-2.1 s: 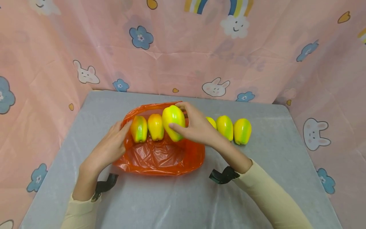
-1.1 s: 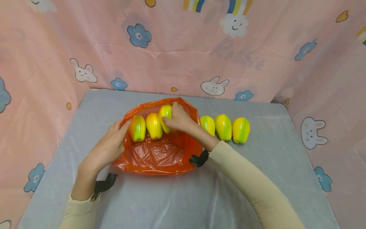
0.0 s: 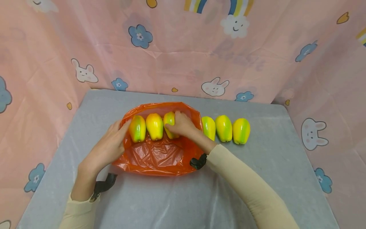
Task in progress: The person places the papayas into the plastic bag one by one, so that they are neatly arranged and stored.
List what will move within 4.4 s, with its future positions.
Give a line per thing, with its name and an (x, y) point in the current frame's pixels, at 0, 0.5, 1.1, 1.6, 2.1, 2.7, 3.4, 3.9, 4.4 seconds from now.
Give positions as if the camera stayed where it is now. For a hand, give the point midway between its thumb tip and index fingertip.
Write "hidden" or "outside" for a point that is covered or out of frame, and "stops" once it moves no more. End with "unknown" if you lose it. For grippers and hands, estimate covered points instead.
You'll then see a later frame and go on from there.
right hand: (176, 119) (175, 116) (175, 122) (181, 129) (190, 130) (213, 125) (239, 119) (243, 121) (245, 122)

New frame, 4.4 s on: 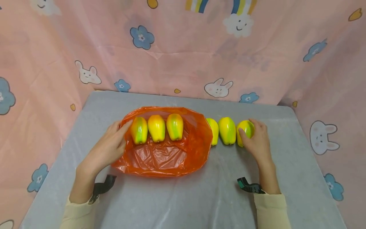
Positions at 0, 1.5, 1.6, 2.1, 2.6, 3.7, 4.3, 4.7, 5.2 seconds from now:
yellow-green papaya: (245, 133) (247, 134) (247, 134) (248, 132) (248, 132) (247, 130) (245, 128) (243, 127) (239, 126)

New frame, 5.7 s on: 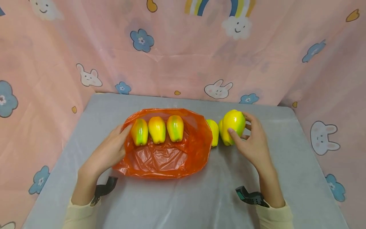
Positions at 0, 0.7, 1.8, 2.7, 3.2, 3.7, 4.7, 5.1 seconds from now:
yellow-green papaya: (233, 127) (215, 126) (177, 131) (150, 148) (140, 154) (139, 157) (139, 158) (140, 159)
right hand: (240, 121) (222, 120) (182, 126) (155, 143) (145, 148) (143, 152) (143, 152) (149, 150)

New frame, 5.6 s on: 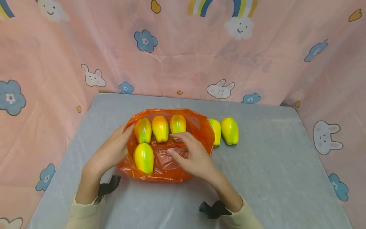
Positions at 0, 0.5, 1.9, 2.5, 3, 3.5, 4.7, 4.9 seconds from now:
right hand: (174, 144) (194, 136) (234, 120) (236, 122) (234, 123) (236, 124) (239, 121) (239, 121)

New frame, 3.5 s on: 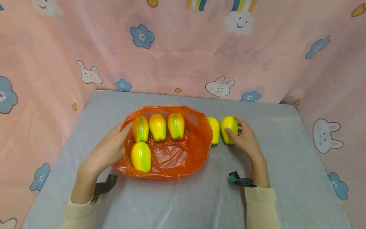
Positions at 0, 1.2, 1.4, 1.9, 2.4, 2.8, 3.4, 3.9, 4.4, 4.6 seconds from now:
yellow-green papaya: (229, 130) (232, 127) (232, 126) (231, 125) (231, 122) (229, 121) (218, 121) (200, 124) (181, 131) (175, 134)
right hand: (235, 123) (238, 120) (238, 119) (238, 117) (239, 116) (236, 115) (227, 116) (208, 119) (188, 125) (182, 128)

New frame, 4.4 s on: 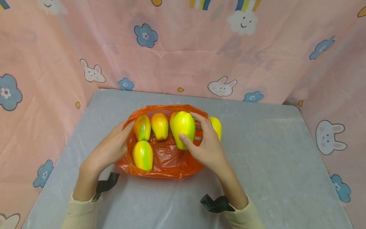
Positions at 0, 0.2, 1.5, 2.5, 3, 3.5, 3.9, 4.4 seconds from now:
yellow-green papaya: (183, 130) (178, 133) (163, 150) (163, 154) stops
right hand: (190, 125) (184, 127) (169, 143) (168, 148) (168, 147) (173, 144) (181, 138) (203, 124)

